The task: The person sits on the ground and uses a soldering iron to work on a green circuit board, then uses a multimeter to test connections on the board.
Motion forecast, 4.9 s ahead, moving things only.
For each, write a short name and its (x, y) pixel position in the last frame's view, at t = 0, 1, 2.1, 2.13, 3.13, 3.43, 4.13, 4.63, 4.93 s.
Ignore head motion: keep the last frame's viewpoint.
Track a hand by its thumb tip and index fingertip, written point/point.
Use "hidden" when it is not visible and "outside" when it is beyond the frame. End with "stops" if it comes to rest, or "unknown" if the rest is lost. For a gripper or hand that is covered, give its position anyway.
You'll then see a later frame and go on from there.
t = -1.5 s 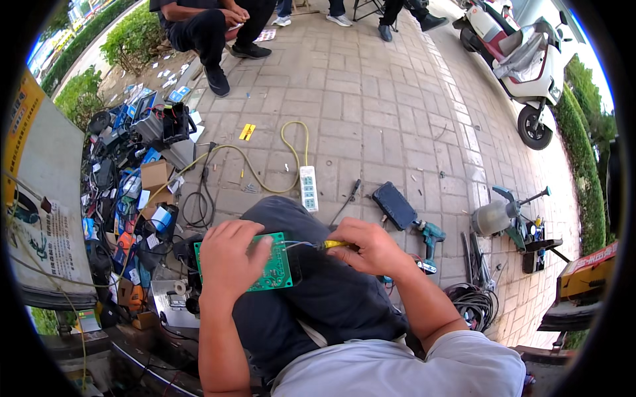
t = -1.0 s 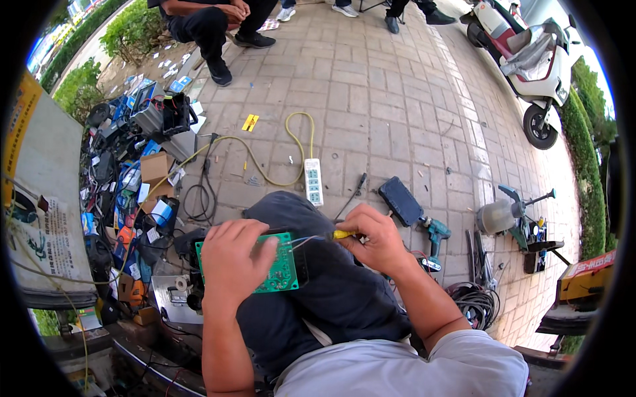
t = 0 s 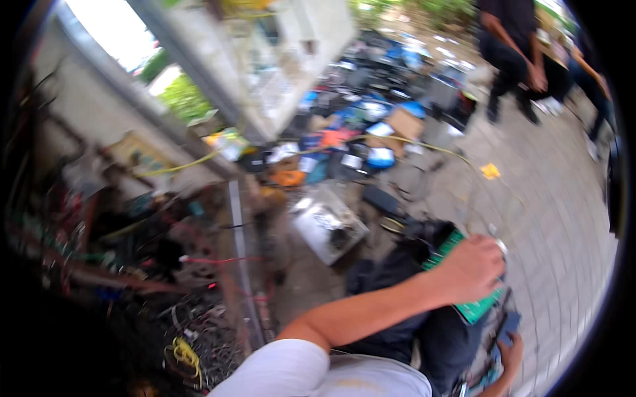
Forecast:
green circuit board in black case: (463, 283) (458, 269) stops
teal-handled soldering iron: hidden (177, 205) (181, 209) (181, 210) (200, 217) (273, 239) (306, 254) stops
left hand: (496, 285)/(493, 270) (186, 203)/(196, 207) (177, 210)/(186, 209) (177, 210)/(186, 209) (205, 228)/(217, 230) (266, 263)/(272, 265) (299, 268)/(292, 272) (300, 270)/(290, 272) (293, 270)/(293, 277)
right hand: (502, 346)/(510, 335) (520, 265)/(522, 253) (513, 274)/(517, 262) (512, 274)/(517, 263) (509, 276)/(514, 263) (513, 281)/(520, 268) (515, 292)/(522, 280) stops

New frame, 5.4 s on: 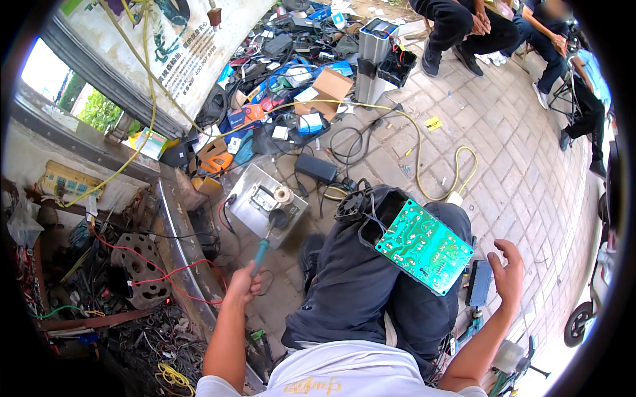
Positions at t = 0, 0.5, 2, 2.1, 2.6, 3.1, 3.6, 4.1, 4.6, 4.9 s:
green circuit board in black case: (424, 246) (424, 246) (417, 246) (415, 245) (416, 249) (415, 255) stops
black cable with yellow tape: hidden hidden (478, 279) (478, 279) (478, 279) (478, 279) (464, 318) stops
teal-handled soldering iron: (262, 249) (250, 253) (511, 318) (509, 316) (507, 317) (512, 319) (507, 321) (500, 323) (498, 327) (491, 337)
left hand: (253, 263)/(264, 272) (247, 275)/(244, 275) (440, 290)/(456, 247) (437, 290)/(455, 244) (427, 301)/(453, 264) (458, 307)/(454, 275) (446, 296)/(454, 294) (448, 296)/(455, 300) (448, 297)/(457, 302) (446, 298)/(456, 294)
right hand: (493, 258)/(499, 244) (499, 255)/(505, 241) (523, 327)/(516, 312) (521, 322)/(513, 309) (519, 325)/(512, 311) (523, 327)/(517, 311) (518, 329)/(513, 313) (506, 330)/(504, 314) (500, 334)/(503, 319) (486, 348)/(496, 337)

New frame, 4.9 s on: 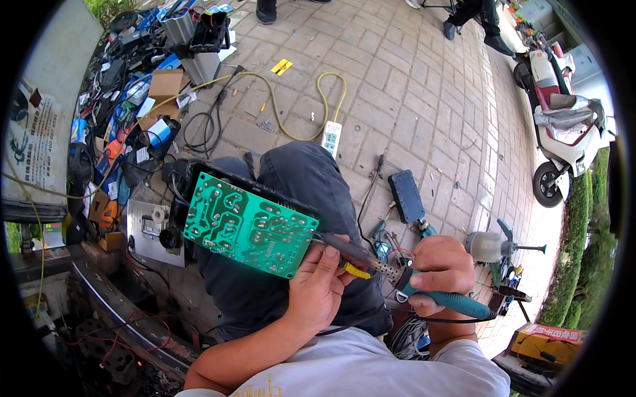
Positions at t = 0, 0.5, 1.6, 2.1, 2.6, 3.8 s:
teal-handled soldering iron: (410, 283) (415, 275) (414, 279) (414, 276) (417, 265) (411, 279)
right hand: (412, 298)/(418, 282) (414, 290)/(423, 269) (417, 293)/(421, 272) (415, 291)/(419, 272) (422, 280)/(424, 255) (409, 297)/(416, 275)

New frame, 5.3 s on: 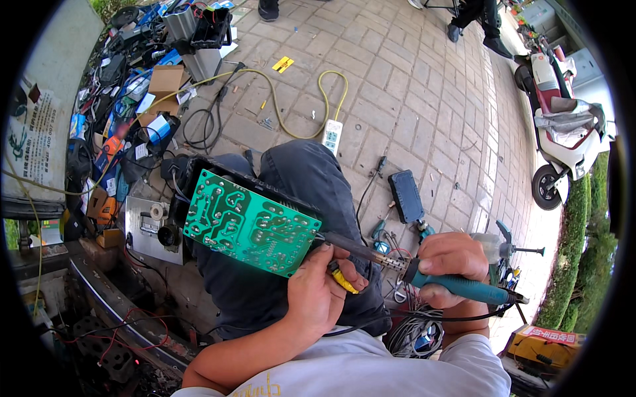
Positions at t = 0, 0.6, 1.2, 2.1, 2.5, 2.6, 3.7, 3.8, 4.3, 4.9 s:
black cable with yellow tape: (344, 281) (346, 280) (346, 280) (347, 281) (347, 281) (347, 281) (245, 239) (187, 182) (299, 143) (197, 13)
teal-handled soldering iron: (417, 274) (416, 279) (415, 281) (412, 284) (411, 284) (410, 284) (395, 246) (397, 221) (448, 181) (495, 159)
left hand: (322, 247)/(343, 253) (324, 248)/(344, 253) (325, 250)/(343, 254) (322, 253)/(345, 251) (323, 252)/(344, 252) (324, 253)/(344, 254) (153, 215)/(215, 217) (78, 172)/(101, 152) (262, 70)/(263, 33) (146, 33)/(119, 8)
right hand: (419, 291)/(426, 267) (413, 299)/(421, 281) (413, 301)/(420, 279) (412, 299)/(419, 279) (411, 300)/(417, 280) (411, 300)/(417, 280) (368, 251)/(379, 223) (371, 234)/(388, 212) (417, 183)/(442, 168) (476, 152)/(490, 137)

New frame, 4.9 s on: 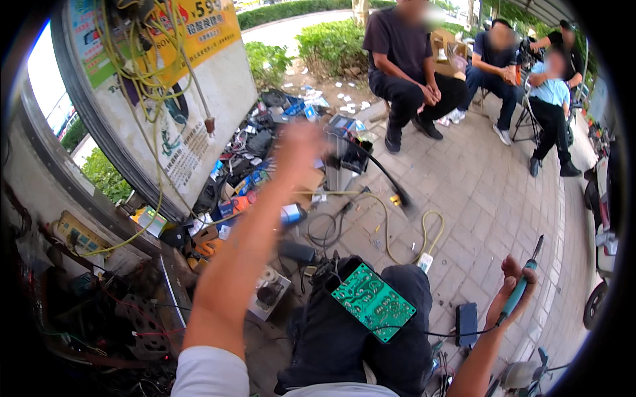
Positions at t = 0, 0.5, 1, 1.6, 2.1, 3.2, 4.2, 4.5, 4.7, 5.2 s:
green circuit board in black case: (373, 302) (373, 302) (373, 302) (373, 305) (371, 304) (373, 322) (368, 313) stops
black cable with yellow tape: (366, 156) (230, 192) (230, 192) hidden hidden hidden hidden hidden hidden hidden
teal-handled soldering iron: (523, 281) (505, 292) (486, 301) (438, 325) (432, 325) (449, 323) (344, 317) (270, 300) (246, 309) (253, 310)
left hand: (345, 165)/(330, 135) (248, 285)/(242, 277) (280, 320)/(274, 310) (297, 275)/(309, 265) (333, 285)/(331, 253) (306, 330)/(308, 320) (317, 353)/(336, 345) (268, 331)/(281, 324) (253, 331)/(261, 322) (241, 302)/(252, 297)
right hand: (510, 277)/(522, 268) (495, 299)/(506, 283) (476, 306)/(487, 293) (396, 362)/(437, 321) (386, 353)/(421, 321) (405, 369)/(438, 323) (351, 335)/(320, 314) (404, 316)/(411, 279) (455, 291)/(468, 264) (411, 375)/(412, 373)

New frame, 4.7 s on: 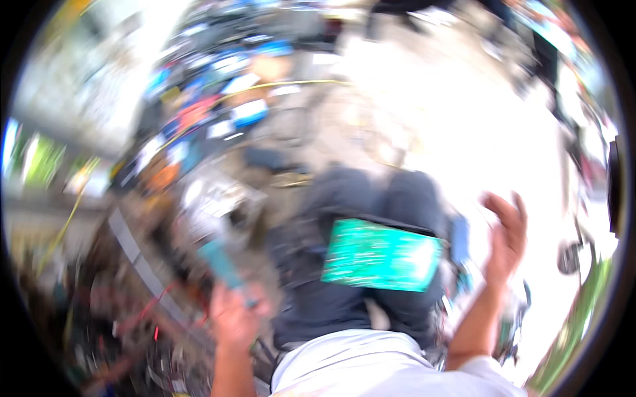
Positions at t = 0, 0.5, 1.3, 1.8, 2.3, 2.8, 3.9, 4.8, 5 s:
green circuit board in black case: (382, 255) (382, 255) (394, 269) (411, 260) (441, 226) (521, 155) (495, 146) (391, 274) (391, 274)
teal-handled soldering iron: (219, 260) (227, 262) (243, 267) (263, 257) (247, 251) (239, 252) (201, 246) (233, 236) (241, 256)
left hand: (235, 291)/(242, 272) (208, 257)/(222, 244) (261, 291)/(276, 281) (290, 284)/(298, 278) (270, 273)/(279, 271) (259, 268)/(266, 269) (219, 263)/(225, 266) (252, 260)/(255, 264) (259, 270)/(258, 274)
right hand: (493, 226)/(508, 192) (410, 297)/(410, 294) (417, 309)/(446, 262) (421, 297)/(454, 247) (455, 284)/(498, 223) (519, 228)/(569, 184) (496, 213)/(540, 157) (379, 186)/(381, 183) (358, 197)/(364, 192)

